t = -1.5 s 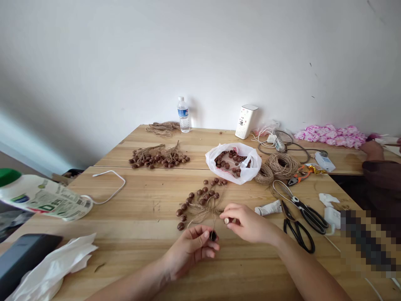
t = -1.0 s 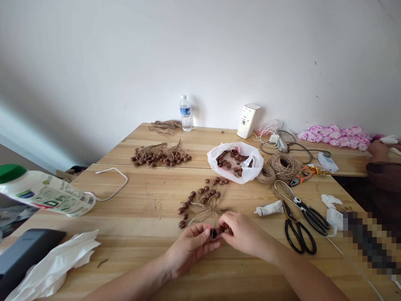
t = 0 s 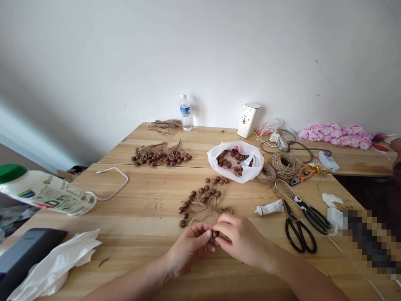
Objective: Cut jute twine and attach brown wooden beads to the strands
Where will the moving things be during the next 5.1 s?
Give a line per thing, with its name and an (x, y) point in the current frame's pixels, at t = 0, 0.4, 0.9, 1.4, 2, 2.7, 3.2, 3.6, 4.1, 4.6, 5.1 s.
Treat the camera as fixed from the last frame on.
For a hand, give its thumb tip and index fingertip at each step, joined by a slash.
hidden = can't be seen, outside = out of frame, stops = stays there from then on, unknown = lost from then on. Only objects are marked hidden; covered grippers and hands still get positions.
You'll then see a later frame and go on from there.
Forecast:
dark brown bead on twine: (214, 234) (214, 236) (213, 234) (213, 231) (211, 233) (215, 244) (215, 245) (217, 246) stops
left hand: (213, 231)/(215, 232) (213, 232)/(216, 231) (213, 233)/(220, 229) (212, 234)/(217, 227) (213, 236)/(216, 232) (220, 245)/(223, 246) (218, 246)/(212, 244) (214, 250)/(208, 256) (216, 251)/(208, 257) stops
right hand: (218, 234)/(214, 234) (216, 238)/(215, 237) (215, 233)/(218, 239) (217, 234)/(218, 235) (216, 236)/(217, 243) (220, 249)/(219, 246) (222, 245)/(219, 247) (218, 239)/(232, 250) (219, 242)/(232, 251) stops

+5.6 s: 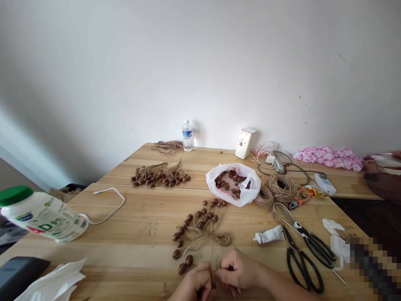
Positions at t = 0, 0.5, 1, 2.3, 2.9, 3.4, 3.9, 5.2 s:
left hand: (217, 290)/(200, 297) (217, 290)/(201, 297) (211, 289)/(200, 296) (212, 284)/(201, 290) (211, 285)/(201, 290) (213, 284)/(196, 288) (216, 286)/(198, 291) unknown
right hand: (213, 277)/(228, 287) (213, 278)/(228, 287) (213, 276)/(227, 288) (214, 263)/(231, 279) (213, 262)/(228, 277) (216, 264)/(234, 278) (214, 262)/(230, 281) (214, 266)/(229, 280)

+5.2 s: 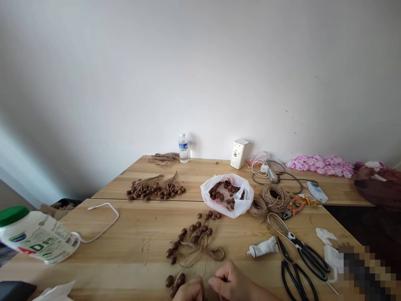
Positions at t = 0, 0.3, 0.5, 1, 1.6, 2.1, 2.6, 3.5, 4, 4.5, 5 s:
right hand: (206, 283)/(222, 297) (206, 279)/(221, 295) (206, 278)/(222, 296) (208, 276)/(221, 292) (207, 278)/(221, 293) (207, 278)/(221, 292) (207, 280)/(223, 295) (210, 273)/(225, 295) (214, 272)/(229, 272) (216, 262)/(227, 263) (217, 263)/(229, 263)

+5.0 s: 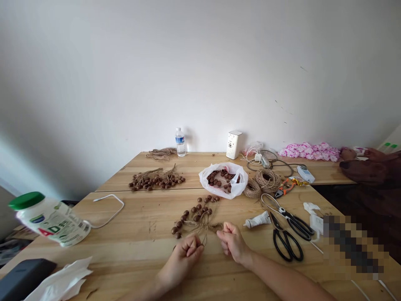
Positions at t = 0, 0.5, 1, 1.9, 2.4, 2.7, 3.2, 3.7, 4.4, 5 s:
left hand: (204, 245)/(188, 254) (200, 228)/(195, 236) (205, 229)/(204, 235) (200, 224)/(201, 229) (197, 223)/(198, 228) (186, 212)/(182, 210) (182, 215)/(180, 209) (181, 214)/(181, 206) (180, 212)/(184, 204) (180, 211)/(184, 203)
right hand: (217, 231)/(227, 232) (218, 212)/(228, 216) (210, 219)/(221, 224) (211, 215)/(222, 221) (214, 214)/(224, 220) (216, 215)/(223, 220) (215, 219)/(220, 221) stops

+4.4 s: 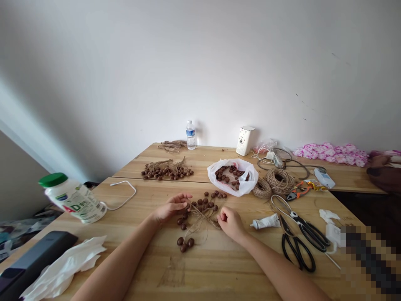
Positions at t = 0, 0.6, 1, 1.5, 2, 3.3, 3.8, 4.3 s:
white glue tube: (266, 222) (266, 222) (266, 222) (266, 222) (266, 222) (266, 222) (266, 222) (265, 209)
bunch of jute strands with brown beads: (197, 217) (197, 217) (197, 216) (197, 217) (217, 248) (224, 239) (220, 242) (220, 241)
left hand: (187, 205)/(191, 197) (187, 204)/(191, 197) (187, 205)/(192, 198) (188, 206)/(192, 198) (209, 242)/(213, 233) (199, 218)/(204, 208) (200, 219)/(206, 212) (201, 219)/(206, 212)
right hand: (221, 217)/(225, 220) (221, 217)/(225, 220) (221, 217)/(224, 221) (216, 221)/(218, 222) (241, 227)/(236, 233) (232, 219)/(225, 216) (242, 224)/(231, 220) (268, 211)/(261, 211)

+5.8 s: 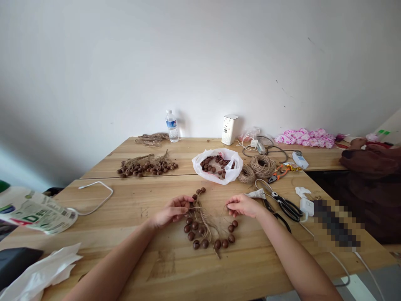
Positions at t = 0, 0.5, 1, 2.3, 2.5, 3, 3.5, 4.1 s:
brown bead on jute strand: (229, 207) (229, 198) stops
brown bead on jute strand: (235, 223) (235, 223) (236, 215) (226, 208) (227, 205) (228, 202) (234, 196) (232, 200)
brown bead on jute strand: (231, 228) (231, 228) (231, 228) (218, 218) (219, 217) (220, 216) (220, 216) (224, 217)
right hand: (227, 207)/(226, 206) (227, 203)/(223, 198) (238, 225)/(234, 221) (227, 215)/(225, 207) (228, 211)/(227, 204) (226, 204)/(225, 202) (230, 196)/(227, 193) (225, 224)/(221, 221)

